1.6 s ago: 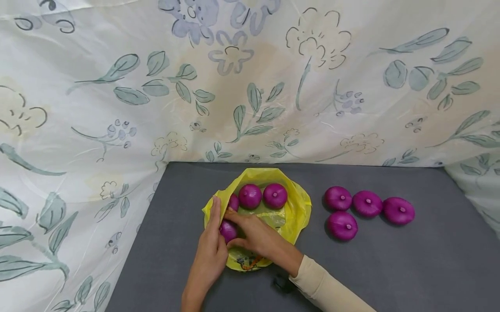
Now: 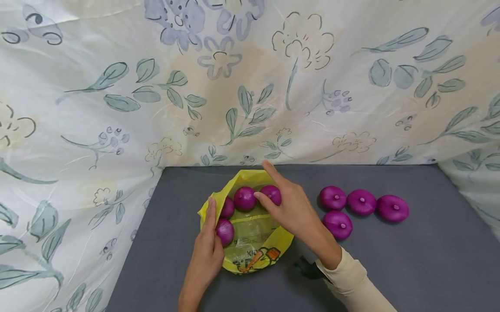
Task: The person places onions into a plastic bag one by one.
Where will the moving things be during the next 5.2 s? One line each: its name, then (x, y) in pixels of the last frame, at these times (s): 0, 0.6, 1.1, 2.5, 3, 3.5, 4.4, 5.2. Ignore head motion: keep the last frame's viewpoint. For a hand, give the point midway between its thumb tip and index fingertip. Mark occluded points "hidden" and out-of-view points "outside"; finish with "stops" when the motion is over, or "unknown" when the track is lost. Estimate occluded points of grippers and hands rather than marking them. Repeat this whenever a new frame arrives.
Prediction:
right hand: (261, 179) (289, 163) (316, 150) (402, 162) (421, 175) (429, 186) (411, 199) (401, 199)

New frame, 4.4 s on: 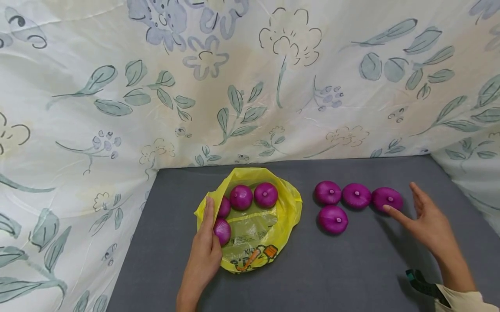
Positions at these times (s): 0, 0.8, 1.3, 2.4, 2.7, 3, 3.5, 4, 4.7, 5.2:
purple onion: (387, 200) (387, 200) (387, 200) (387, 197) (390, 194) (392, 192) (391, 185) (382, 180) (373, 181) (363, 183)
right hand: (405, 194) (395, 195) (391, 196) (393, 194) (395, 193) (398, 190) (397, 183) (389, 179) (380, 179) (370, 181)

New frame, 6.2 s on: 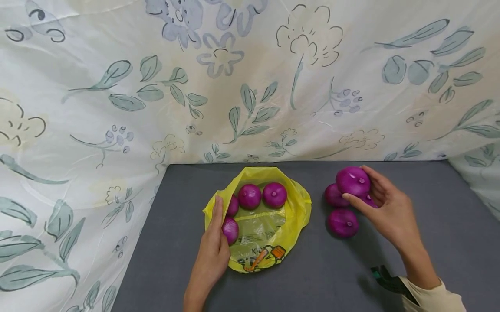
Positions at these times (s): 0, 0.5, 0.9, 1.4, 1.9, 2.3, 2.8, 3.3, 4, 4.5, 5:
purple onion: (353, 182) (339, 183) (330, 182) (318, 180) (297, 181) (282, 186) (274, 189) (263, 196) (252, 208) (251, 211) (252, 219)
right hand: (358, 180) (343, 181) (334, 182) (321, 180) (302, 181) (286, 186) (276, 190) (264, 198) (254, 211) (253, 213) (254, 220)

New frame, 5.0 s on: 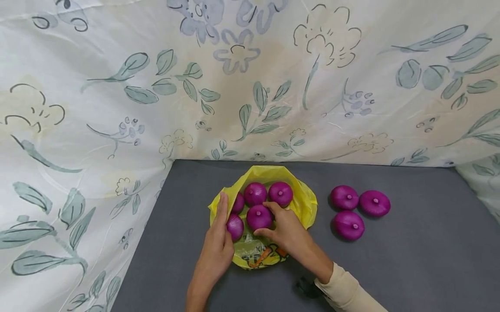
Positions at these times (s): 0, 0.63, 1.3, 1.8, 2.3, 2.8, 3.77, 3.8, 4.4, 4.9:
right hand: (260, 218) (258, 220) (258, 219) (262, 217) (275, 202) (292, 189) (350, 175) (353, 174) (406, 175) (427, 181)

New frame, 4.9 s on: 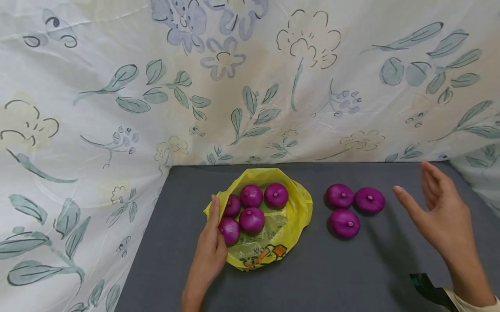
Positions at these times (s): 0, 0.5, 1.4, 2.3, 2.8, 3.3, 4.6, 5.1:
purple onion: (369, 201) (369, 201) (369, 201) (369, 201) (369, 201) (368, 196) (371, 189) (373, 187)
right hand: (415, 175) (410, 180) (378, 193) (373, 195) (372, 196) (371, 196) (377, 191) (378, 187)

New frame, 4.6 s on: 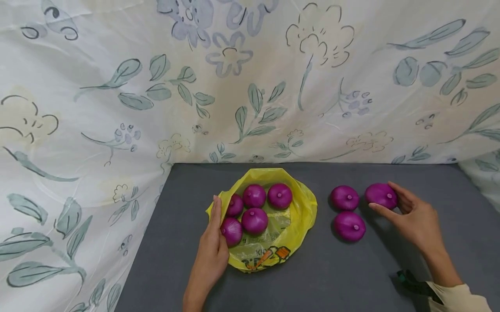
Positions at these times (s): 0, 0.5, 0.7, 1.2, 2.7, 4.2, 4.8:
purple onion: (381, 196) (382, 194) (381, 193) (379, 192) (358, 185) (332, 190) (315, 192)
right hand: (384, 194) (385, 191) (385, 190) (384, 190) (362, 183) (333, 188) (315, 191)

